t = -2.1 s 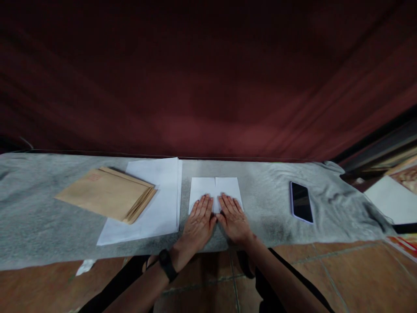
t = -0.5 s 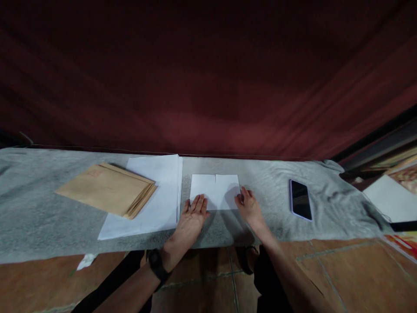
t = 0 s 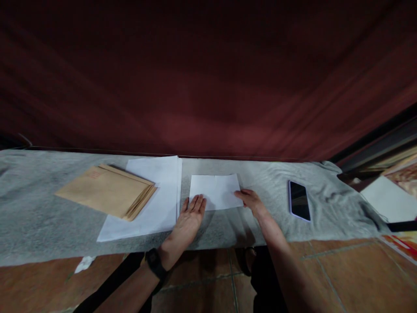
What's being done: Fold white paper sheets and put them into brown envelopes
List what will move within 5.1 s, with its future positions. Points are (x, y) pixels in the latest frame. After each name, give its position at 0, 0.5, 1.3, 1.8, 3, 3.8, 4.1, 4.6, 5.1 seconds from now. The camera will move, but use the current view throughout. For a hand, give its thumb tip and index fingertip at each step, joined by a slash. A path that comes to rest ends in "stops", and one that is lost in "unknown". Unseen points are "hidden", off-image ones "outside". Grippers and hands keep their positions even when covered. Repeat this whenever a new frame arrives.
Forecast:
left hand: (194, 214)/(206, 201) (209, 213)/(218, 197) (212, 216)/(221, 203) (209, 210)/(220, 199) (213, 218)/(217, 206) (204, 206)/(213, 201) (210, 211)/(216, 206) (212, 208)/(214, 196) (215, 203)/(215, 189)
right hand: (235, 194)/(236, 198) (236, 195)/(235, 193) (236, 197)/(237, 195) (240, 196)/(240, 192) (233, 188)/(231, 183) (241, 195)/(242, 193) (241, 193)/(241, 193) (240, 189)/(236, 181) (218, 194)/(217, 185)

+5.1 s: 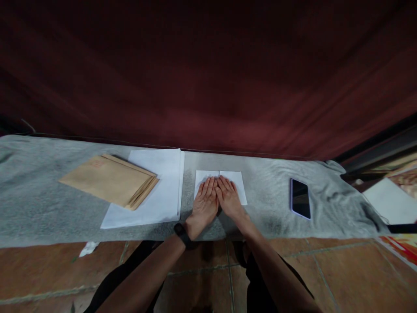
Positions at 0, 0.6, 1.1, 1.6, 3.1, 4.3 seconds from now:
left hand: (216, 197)/(216, 183) (208, 194)/(205, 180) (220, 209)/(219, 194) (218, 210)/(221, 200) (202, 211)/(216, 199) (204, 196)/(203, 203)
right hand: (220, 189)/(218, 179) (233, 190)/(236, 179) (239, 189)/(240, 186) (236, 191)/(237, 197) (240, 196)/(236, 187) (233, 191)/(233, 197)

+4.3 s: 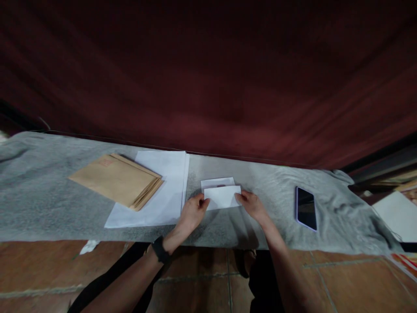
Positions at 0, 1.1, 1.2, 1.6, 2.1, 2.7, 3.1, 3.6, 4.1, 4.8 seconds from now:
left hand: (207, 200)/(207, 207) (205, 191)/(202, 191) (205, 191)/(202, 190) (204, 189)/(201, 187) (202, 191)/(200, 185) (230, 218)/(222, 192) (227, 224)/(218, 198) (215, 215)/(216, 198) (210, 213)/(209, 196) (217, 202)/(221, 186)
right hand: (237, 196)/(237, 203) (236, 191)/(240, 191) (237, 191)/(240, 191) (219, 198)/(217, 189) (216, 202)/(217, 188) (221, 207)/(217, 191) (232, 201)/(232, 188) (220, 208)/(218, 192) (225, 207)/(227, 192) (217, 198)/(216, 185)

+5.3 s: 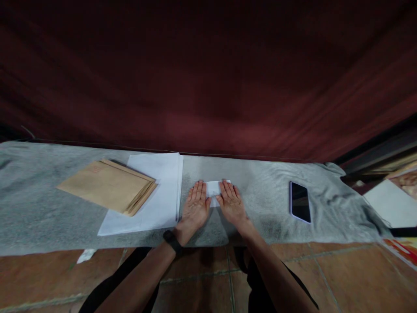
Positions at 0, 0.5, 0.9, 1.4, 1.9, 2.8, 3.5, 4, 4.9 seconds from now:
folded white paper sheet: (215, 194) (215, 193) (215, 194) (215, 194) (214, 194) (214, 193) (215, 194) (220, 186) (213, 194)
left hand: (208, 199)/(204, 185) (204, 199)/(200, 186) (212, 206)/(214, 189) (211, 208)/(206, 191) (208, 209)/(203, 192) (208, 199)/(205, 185) (207, 198)/(203, 184) (210, 195)/(206, 182) (203, 191)/(204, 185)
right hand: (218, 198)/(220, 184) (228, 197)/(230, 184) (216, 201)/(216, 187) (222, 202)/(222, 188) (231, 201)/(231, 187) (221, 198)/(222, 184) (230, 195)/(234, 190) (233, 186)/(233, 189) (216, 201)/(212, 191)

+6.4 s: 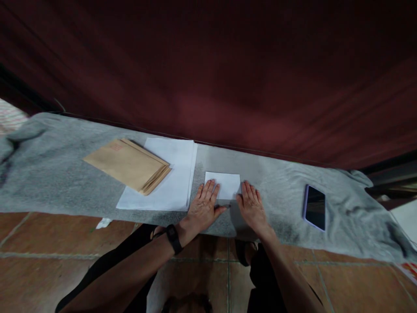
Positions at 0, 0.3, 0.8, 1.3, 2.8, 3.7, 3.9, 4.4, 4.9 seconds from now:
left hand: (225, 208)/(219, 186) (220, 203)/(220, 186) (228, 193)/(224, 177) (223, 192)/(218, 176) (223, 208)/(224, 189) (205, 200)/(216, 189) (209, 199)/(217, 189) (218, 196)/(222, 180) (217, 192)/(215, 177)
right hand: (239, 197)/(242, 184) (227, 193)/(226, 180) (225, 194)/(222, 178) (228, 191)/(230, 177) (226, 199)/(226, 185) (240, 188)/(239, 187) (242, 189)/(241, 186) (222, 193)/(223, 181) (229, 193)/(234, 180)

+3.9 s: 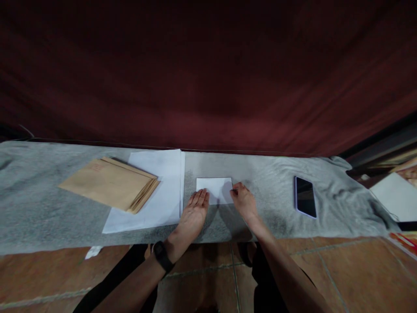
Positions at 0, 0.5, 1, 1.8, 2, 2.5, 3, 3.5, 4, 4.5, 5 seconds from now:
left hand: (203, 207)/(210, 195) (211, 202)/(213, 185) (210, 198)/(207, 183) (216, 200)/(218, 185) (212, 201)/(215, 186) (206, 199)/(202, 185) (202, 194)/(201, 180) (212, 195)/(208, 181) (205, 195)/(203, 182) (201, 190)/(198, 176) (205, 181)/(201, 171)
right hand: (234, 191)/(233, 188) (215, 199)/(215, 186) (222, 197)/(226, 183) (225, 195)/(224, 183) (217, 199)/(217, 187) (228, 198)/(229, 185) (219, 202)/(218, 187) (224, 197)/(224, 184) (225, 200)/(225, 185) (215, 207)/(218, 190) (220, 200)/(216, 187)

